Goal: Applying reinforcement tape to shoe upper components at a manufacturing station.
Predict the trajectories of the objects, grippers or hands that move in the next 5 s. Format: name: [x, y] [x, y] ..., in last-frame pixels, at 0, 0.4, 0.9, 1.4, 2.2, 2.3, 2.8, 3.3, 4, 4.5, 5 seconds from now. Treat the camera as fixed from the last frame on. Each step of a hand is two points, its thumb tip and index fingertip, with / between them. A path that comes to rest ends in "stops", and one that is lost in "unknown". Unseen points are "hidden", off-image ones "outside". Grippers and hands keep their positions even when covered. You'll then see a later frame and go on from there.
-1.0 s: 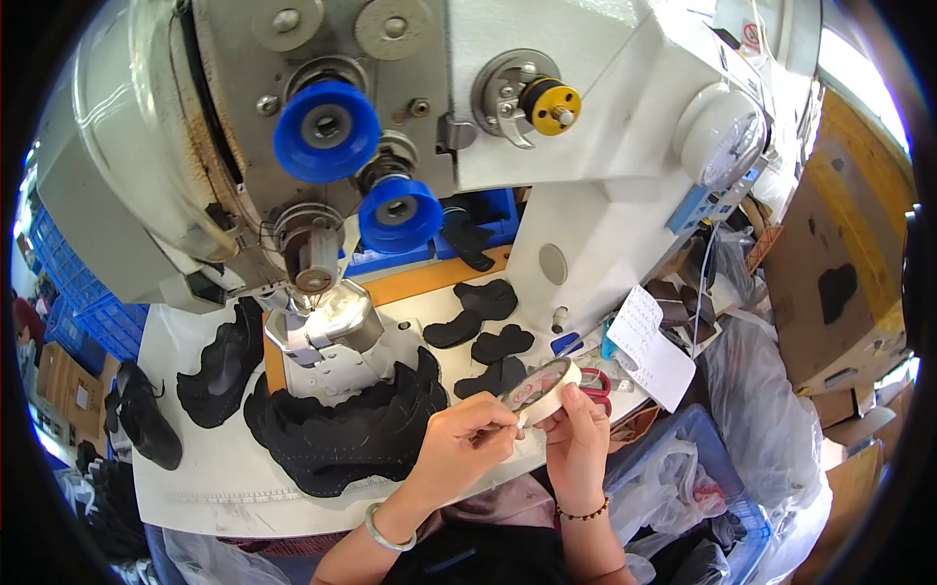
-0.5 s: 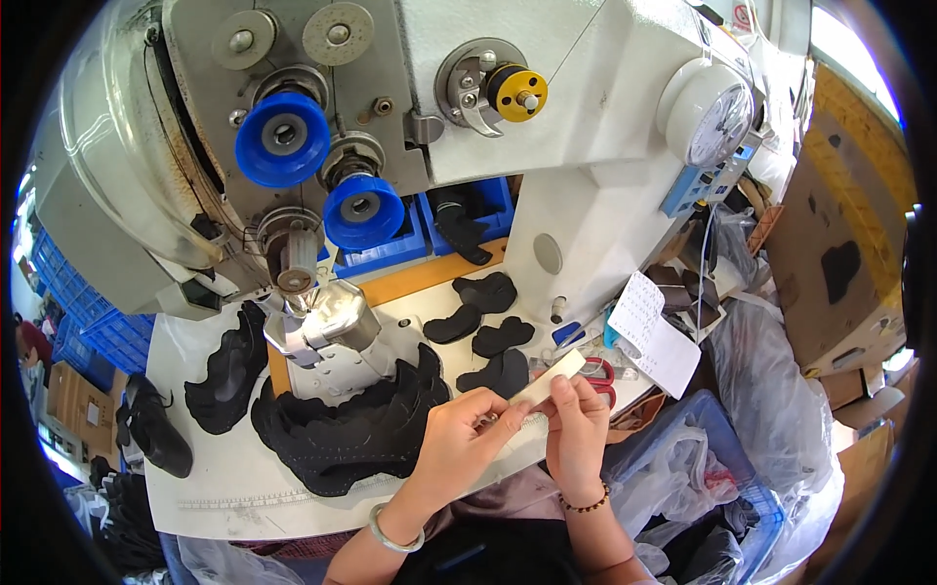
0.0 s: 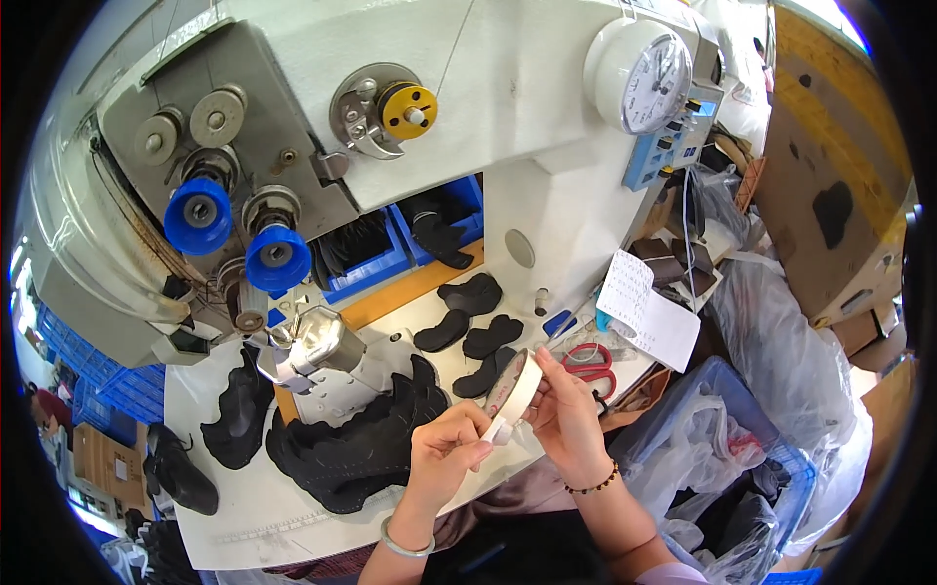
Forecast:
roll of white tape: [514, 388] [519, 383] [533, 365] [521, 370] [505, 385] [504, 386] [455, 410] [459, 414] [463, 414] [467, 413] [456, 413]
blue-handled thread snips: hidden hidden hidden hidden hidden hidden [549, 396] [554, 396] [521, 436] [484, 435] [546, 404]
left hand: [489, 448]/[474, 462] [490, 462]/[477, 460] [504, 423]/[495, 413] [502, 428]/[505, 419] [485, 464]/[491, 451] [479, 470]/[482, 461] [414, 433]/[424, 445] [417, 423]/[425, 436] [437, 437]/[455, 459] [454, 447]/[462, 463] [439, 447]/[461, 452]
right hand: [550, 352]/[526, 360] [553, 350]/[531, 359] [549, 379]/[538, 378] [521, 389]/[514, 378] [543, 342]/[521, 356] [542, 341]/[522, 354] [573, 385]/[568, 381] [567, 410]/[562, 395] [518, 460]/[532, 422] [491, 454]/[493, 421] [545, 415]/[547, 386]

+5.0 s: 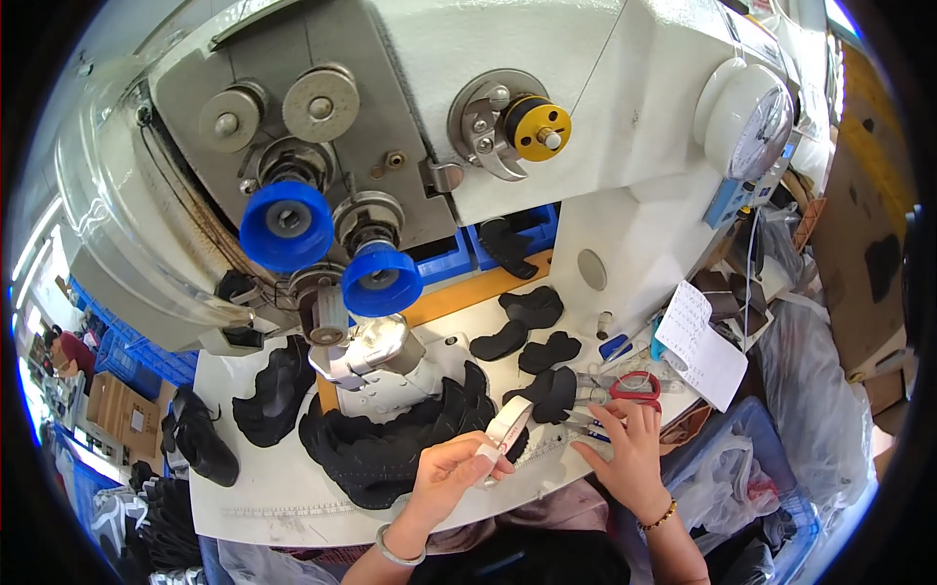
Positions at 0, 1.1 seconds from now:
roll of white tape: [507, 427] [545, 443]
left hand: [484, 459]/[504, 467] [384, 514]/[398, 544]
right hand: [590, 438]/[598, 409] [539, 424]/[516, 421]

